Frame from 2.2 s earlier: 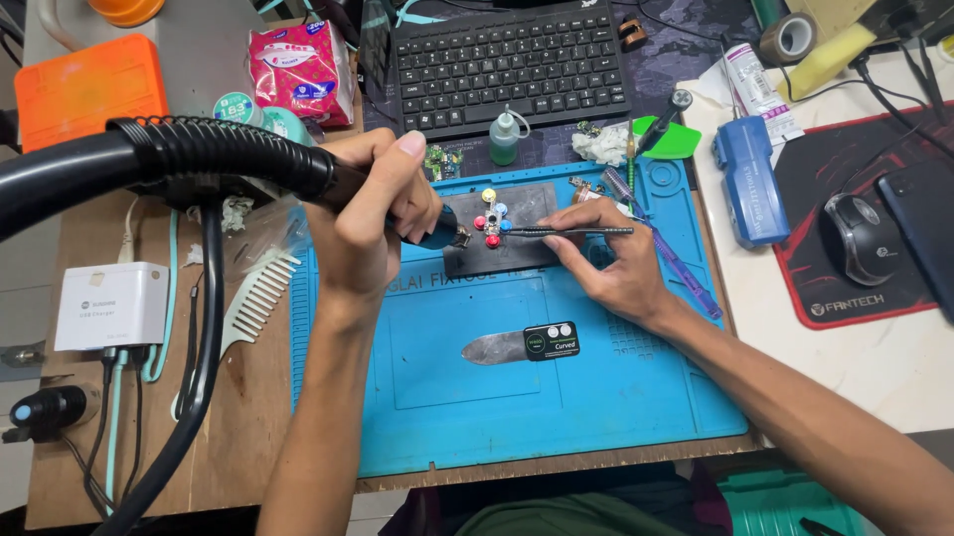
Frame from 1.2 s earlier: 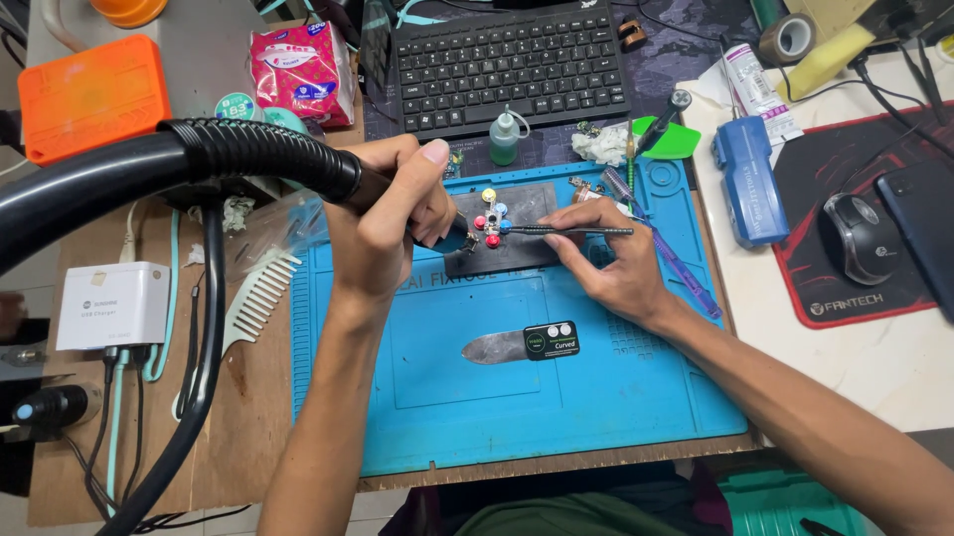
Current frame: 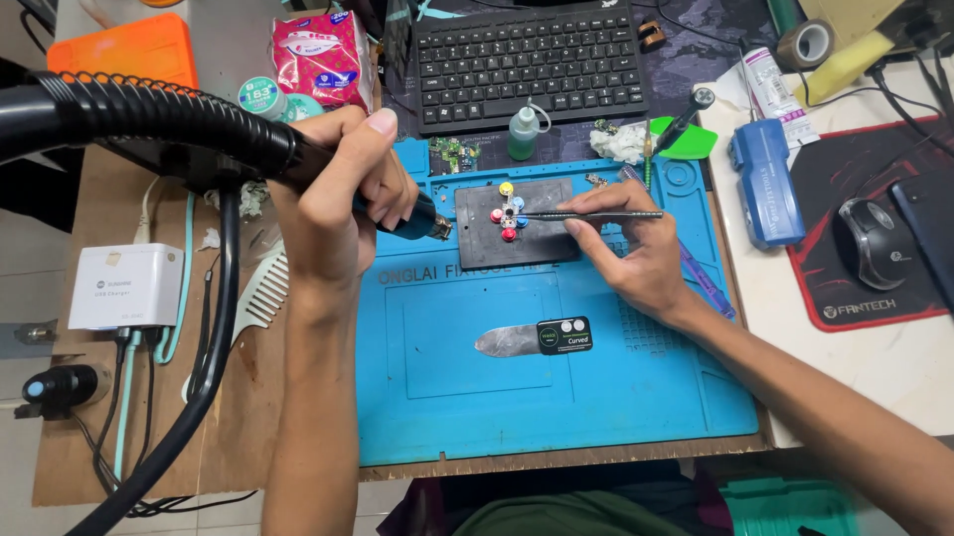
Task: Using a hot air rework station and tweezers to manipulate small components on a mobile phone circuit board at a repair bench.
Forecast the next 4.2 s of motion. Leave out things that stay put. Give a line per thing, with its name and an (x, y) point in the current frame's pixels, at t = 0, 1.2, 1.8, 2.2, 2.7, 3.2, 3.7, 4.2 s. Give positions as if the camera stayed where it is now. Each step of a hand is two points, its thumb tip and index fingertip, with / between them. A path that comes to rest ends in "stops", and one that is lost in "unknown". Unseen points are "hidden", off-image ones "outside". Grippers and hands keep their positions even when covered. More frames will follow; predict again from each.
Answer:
black hot air gun handpiece: (331, 174) (168, 190) (307, 178) (344, 190) (295, 187) (220, 189) (144, 192) (150, 191)
dark metal tweezers: (593, 216) (414, 165) (570, 238) (538, 240) (535, 234) (530, 222) (391, 182) (388, 176)
left hand: (389, 113)/(372, 199) (217, 125)/(214, 203) (364, 128)/(347, 197) (403, 132)/(396, 212) (347, 128)/(338, 203) (265, 122)/(268, 197) (179, 118)/(199, 190) (182, 116)/(214, 190)
right hand: (570, 221)/(579, 210) (400, 181)/(400, 170) (547, 249)/(551, 227) (519, 241)/(516, 234) (515, 247)/(520, 229) (514, 236)/(512, 220) (381, 201)/(386, 187) (377, 193)/(382, 178)

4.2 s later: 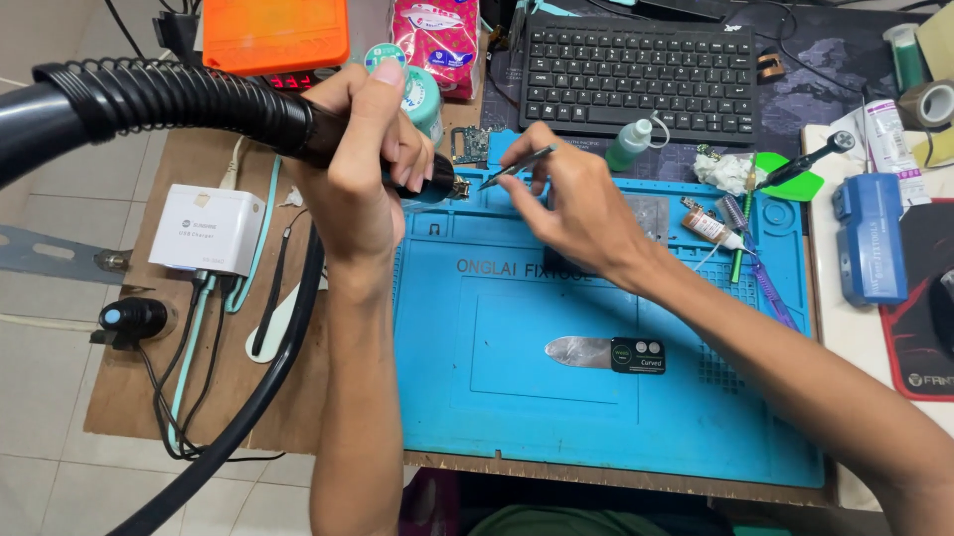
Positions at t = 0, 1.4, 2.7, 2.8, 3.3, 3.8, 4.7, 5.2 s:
black hot air gun handpiece: (340, 143) (509, 176) (379, 146) (405, 146) (574, 157) (663, 131) (644, 150) (645, 151)
dark metal tweezers: (516, 167) (651, 238) (614, 184) (687, 191) (734, 225) (726, 230) (714, 234) (713, 233)
left hand: (396, 72)/(393, 153) (582, 126)/(548, 203) (437, 81)/(419, 160) (465, 87)/(444, 164) (649, 115)/(598, 185) (757, 93)/(681, 163) (728, 117)/(665, 182) (728, 119)/(663, 183)
right hand: (500, 181)/(509, 167) (632, 244)/(631, 231) (592, 193)/(595, 174) (652, 196)/(653, 180) (711, 230)/(715, 216) (707, 236)/(711, 221) (691, 239)/(703, 226) (690, 239)/(700, 225)

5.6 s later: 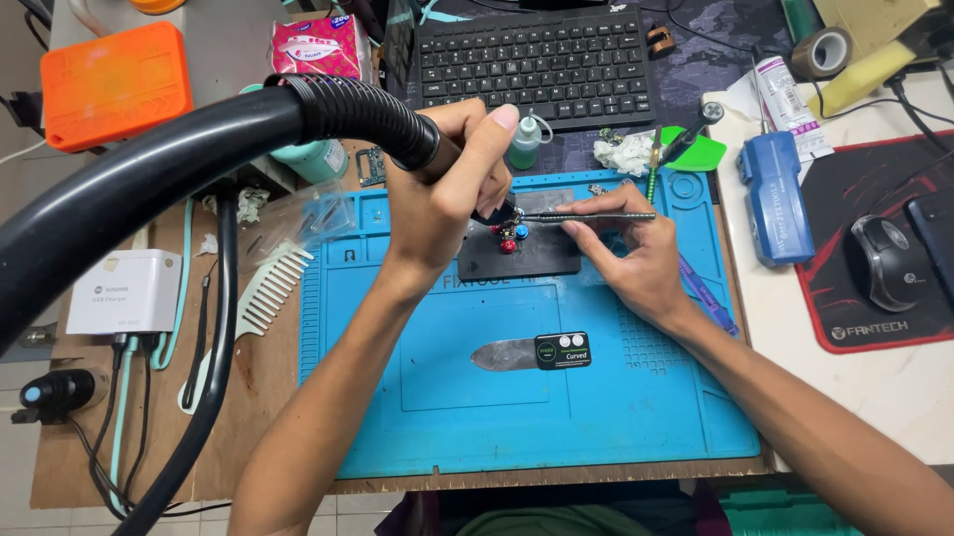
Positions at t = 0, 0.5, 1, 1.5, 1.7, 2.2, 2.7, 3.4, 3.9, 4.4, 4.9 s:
left hand: (511, 113)/(472, 187) (511, 113)/(473, 188) (508, 114)/(471, 187) (520, 114)/(489, 194) (519, 118)/(489, 195) (522, 116)/(493, 197) (515, 113)/(486, 195) (520, 116)/(490, 194) (527, 119)/(496, 196) (523, 116)/(492, 196) (515, 108)/(485, 189)

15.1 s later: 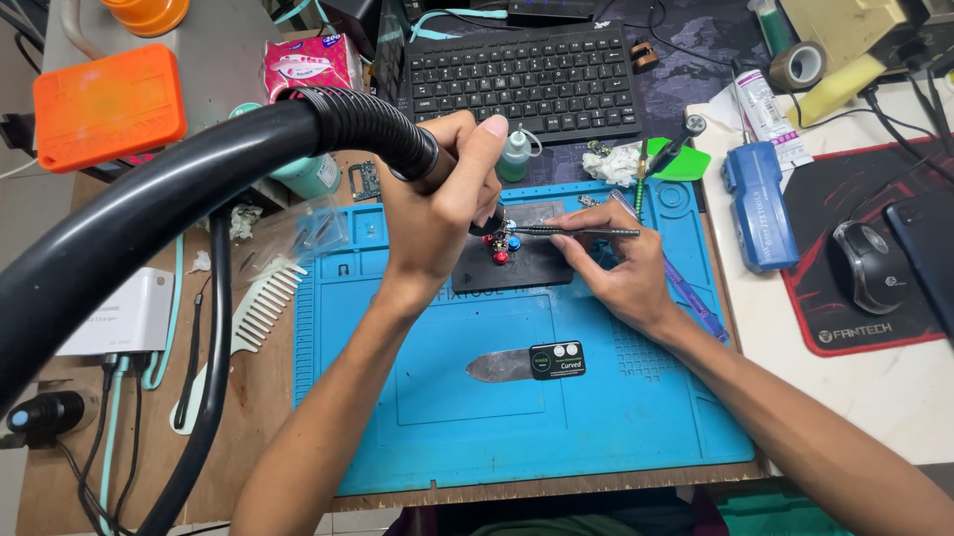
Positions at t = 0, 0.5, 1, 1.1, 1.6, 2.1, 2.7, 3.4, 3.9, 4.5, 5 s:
black hot air gun handpiece: (437, 170) (442, 175) (439, 170) (439, 170) (443, 173) (442, 173) (410, 192) (406, 194) (404, 199) (401, 197) (409, 204)
left hand: (499, 119)/(479, 200) (507, 123)/(485, 203) (505, 123)/(481, 203) (502, 121)/(482, 202) (508, 125)/(483, 204) (508, 126)/(483, 205) (470, 135)/(458, 214) (465, 137)/(453, 214) (464, 142)/(453, 221) (457, 142)/(450, 218) (467, 143)/(459, 221)

